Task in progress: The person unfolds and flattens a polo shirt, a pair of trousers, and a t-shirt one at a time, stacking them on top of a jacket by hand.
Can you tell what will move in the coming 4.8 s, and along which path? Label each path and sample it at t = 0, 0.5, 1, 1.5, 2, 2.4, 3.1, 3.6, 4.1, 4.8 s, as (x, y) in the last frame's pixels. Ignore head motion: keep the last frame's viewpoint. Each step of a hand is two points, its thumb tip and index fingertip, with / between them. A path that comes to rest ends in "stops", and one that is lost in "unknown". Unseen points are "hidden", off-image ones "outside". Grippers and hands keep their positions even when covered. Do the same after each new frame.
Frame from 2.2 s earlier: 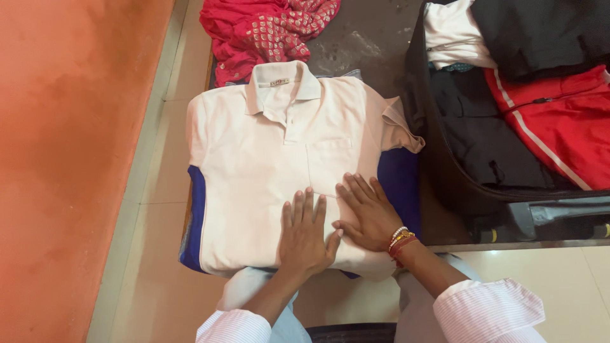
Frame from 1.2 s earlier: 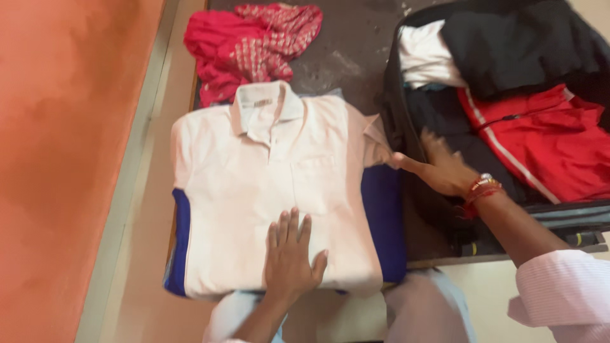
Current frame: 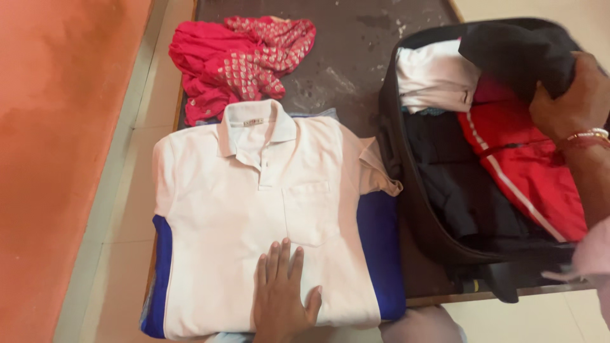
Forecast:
black trousers: (526, 62) (400, 197) outside outside outside (293, 292) (294, 265) (294, 289) (306, 285) (306, 293)
left hand: (317, 290)/(296, 249) (325, 291)/(306, 263) (313, 336)/(348, 293) outside outside/(324, 325) (274, 268)/(283, 242) (289, 265)/(251, 256) (287, 283)/(262, 260) (320, 301)/(286, 254) (289, 322)/(291, 263)
right hand: (543, 91)/(564, 72) (466, 250)/(450, 208) (449, 330)/(453, 305) outside outside (317, 324)/(308, 274) (340, 297)/(330, 283) (354, 291)/(327, 264) (351, 295)/(341, 264) (363, 308)/(338, 271)

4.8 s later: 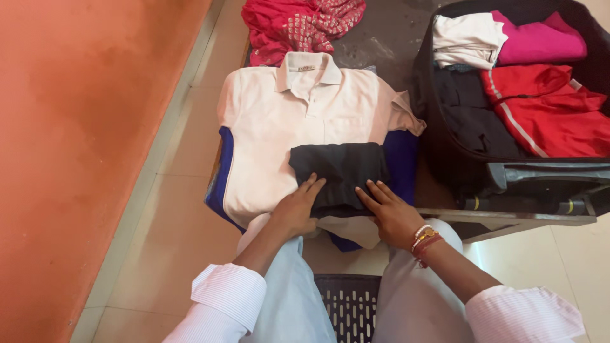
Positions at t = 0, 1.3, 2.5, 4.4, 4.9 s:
black trousers: (339, 177) (344, 191) (332, 171) (338, 199) (336, 206)
left hand: (314, 223)/(322, 179) (315, 225)/(333, 187) (327, 175)/(315, 162) (321, 243)/(322, 230) outside
right hand: (373, 220)/(358, 187) (382, 241)/(376, 175) (376, 235)/(384, 187) (410, 222)/(409, 203) (408, 219)/(407, 202)

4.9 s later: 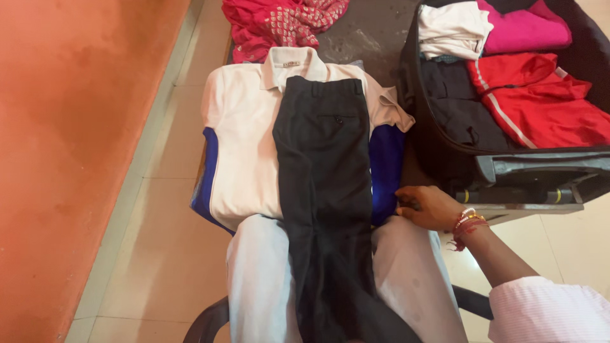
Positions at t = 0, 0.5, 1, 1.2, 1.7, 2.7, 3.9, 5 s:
black trousers: (326, 200) (330, 196) (320, 184) (320, 178) (322, 175) (324, 154) (311, 148) (313, 166)
left hand: outside (404, 341)/(399, 334) (369, 168)/(345, 160) (361, 166)/(346, 156) (368, 138)/(343, 130) (288, 78)/(286, 74) (246, 120)/(225, 100) (272, 201)/(278, 208)
right hand: (400, 210)/(399, 193) (389, 200)/(392, 188) (379, 201)/(375, 192) (378, 203)/(375, 195) (378, 154)/(373, 151) (360, 86)/(366, 88) (363, 107)/(377, 78) (319, 273)/(324, 259)

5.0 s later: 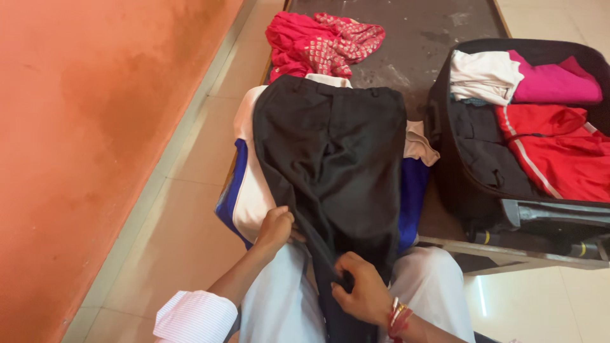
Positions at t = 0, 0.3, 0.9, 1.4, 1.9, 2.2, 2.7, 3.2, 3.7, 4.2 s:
black trousers: (335, 186) (339, 187) (332, 187) (331, 183) (330, 177) (329, 178) (328, 178) (326, 172) (320, 168) (323, 164)
left hand: (294, 213)/(297, 220) (305, 232)/(288, 212) (266, 218)/(248, 202) (316, 226)/(305, 205) (333, 232)/(331, 233) (313, 212)/(311, 208) (314, 265)/(307, 233) (294, 234)/(299, 222) (286, 224)/(278, 235) (270, 268)/(272, 258)
right hand: (334, 287)/(340, 274) (319, 329)/(299, 290) (322, 300)/(316, 284) (334, 268)/(330, 253) (340, 248)/(342, 245) (343, 245)/(346, 236) (337, 258)/(336, 250) (327, 279)/(323, 247) (332, 270)/(332, 258) (354, 276)/(350, 247)

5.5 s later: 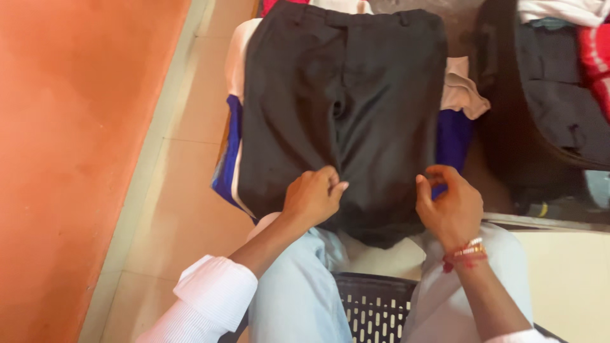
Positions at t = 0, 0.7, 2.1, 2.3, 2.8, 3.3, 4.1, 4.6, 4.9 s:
left hand: (343, 185)/(332, 190) (308, 157)/(297, 156) (337, 190)/(322, 183) (335, 196)/(323, 186) (340, 193)/(326, 196) (341, 194)/(328, 193) (340, 198)/(328, 196) (339, 198)/(325, 199) (336, 183)/(319, 183)
right hand: (415, 178)/(422, 176) (459, 157)/(467, 161) (359, 205)/(375, 202) (345, 214)/(361, 209) (339, 221)/(349, 222) (347, 224)/(353, 201) (436, 178)/(450, 159) (439, 184)/(449, 175) (414, 177)/(428, 162)

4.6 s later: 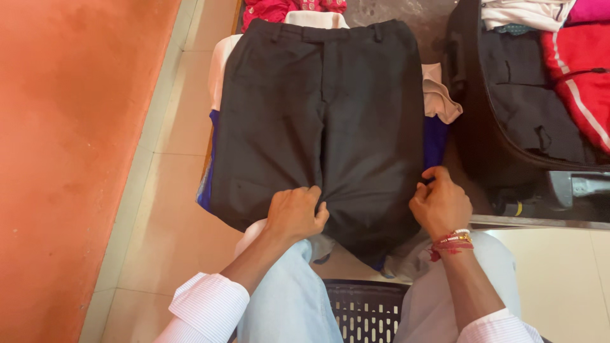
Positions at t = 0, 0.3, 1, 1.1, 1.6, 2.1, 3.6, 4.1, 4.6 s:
left hand: (323, 204)/(310, 206) (319, 189)/(303, 190) (285, 148)/(256, 119) (296, 134)/(269, 103) (309, 121)/(270, 91) (327, 152)/(297, 115) (332, 226)/(337, 189) (332, 223)/(341, 192) (340, 227)/(343, 198)
right hand: (421, 185)/(430, 176) (393, 180)/(406, 164) (356, 173)/(379, 140) (354, 159)/(379, 121) (349, 146)/(377, 106) (337, 191)/(353, 152) (429, 223)/(403, 178) (423, 235)/(400, 181) (400, 237)/(394, 184)

